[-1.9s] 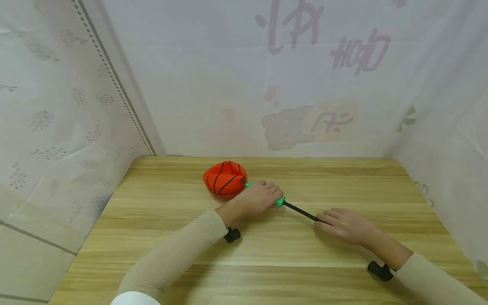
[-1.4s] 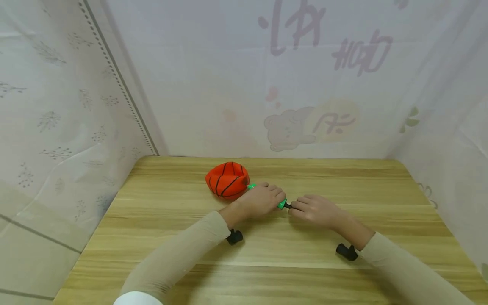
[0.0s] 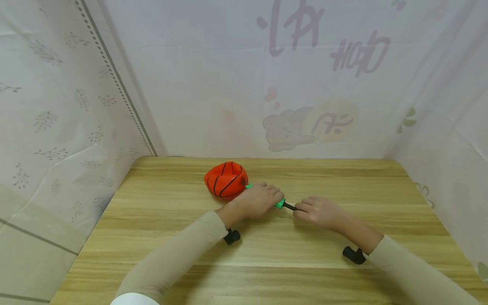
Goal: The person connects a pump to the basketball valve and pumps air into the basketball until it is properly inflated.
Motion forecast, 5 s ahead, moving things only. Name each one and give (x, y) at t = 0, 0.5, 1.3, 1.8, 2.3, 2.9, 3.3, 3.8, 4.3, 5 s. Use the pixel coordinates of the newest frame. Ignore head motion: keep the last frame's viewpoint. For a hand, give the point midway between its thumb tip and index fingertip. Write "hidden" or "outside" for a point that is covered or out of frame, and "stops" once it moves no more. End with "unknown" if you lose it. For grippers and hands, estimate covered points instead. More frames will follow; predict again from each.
right hand: (292, 215) (313, 225) (295, 219) (304, 222) (285, 212) (312, 224) (295, 217) (297, 219) (307, 223) (300, 219)

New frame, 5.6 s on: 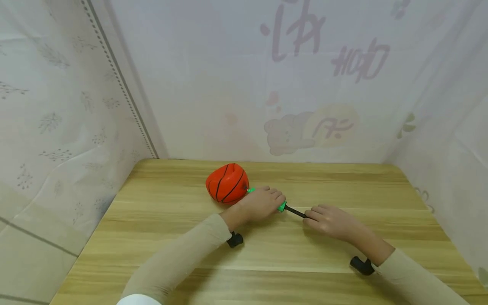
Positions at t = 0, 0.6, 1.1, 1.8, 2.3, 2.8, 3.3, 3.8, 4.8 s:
right hand: (302, 222) (296, 216) (310, 225) (293, 215) (313, 224) (289, 215) (313, 227) (294, 216) (300, 219)

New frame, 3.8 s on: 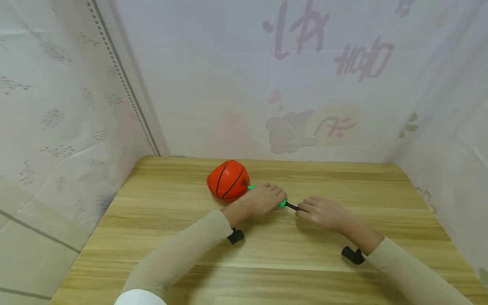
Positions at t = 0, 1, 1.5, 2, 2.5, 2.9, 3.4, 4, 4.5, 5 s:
right hand: (294, 215) (301, 218) (293, 214) (313, 224) (290, 211) (314, 222) (292, 211) (313, 223) (288, 210) (309, 221)

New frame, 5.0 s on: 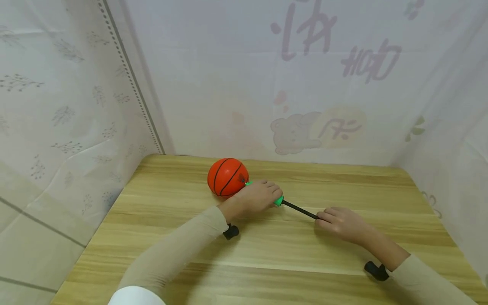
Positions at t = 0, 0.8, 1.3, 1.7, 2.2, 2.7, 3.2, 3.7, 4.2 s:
right hand: (312, 223) (294, 213) (307, 220) (288, 210) (311, 224) (291, 212) (308, 224) (293, 215) (301, 218)

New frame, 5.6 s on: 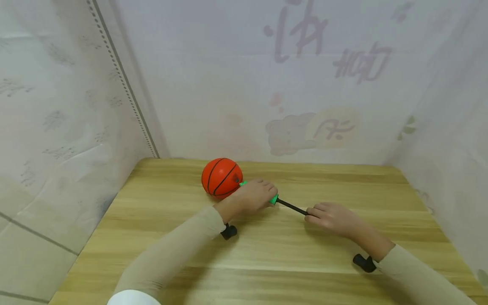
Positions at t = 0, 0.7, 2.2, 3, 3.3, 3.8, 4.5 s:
right hand: (303, 219) (291, 215) (306, 220) (302, 222) (298, 220) (284, 216) (286, 216)

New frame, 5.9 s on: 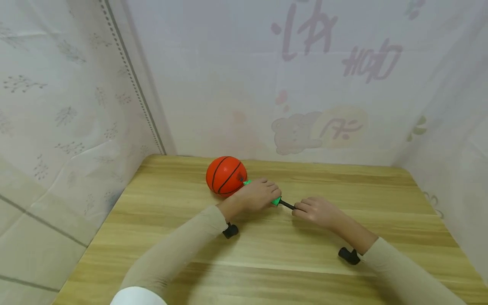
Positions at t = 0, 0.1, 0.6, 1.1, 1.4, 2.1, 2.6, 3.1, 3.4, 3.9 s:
right hand: (290, 213) (298, 218) (294, 214) (291, 210) (309, 220) (288, 209) (306, 216) (289, 208) (308, 217) (290, 209)

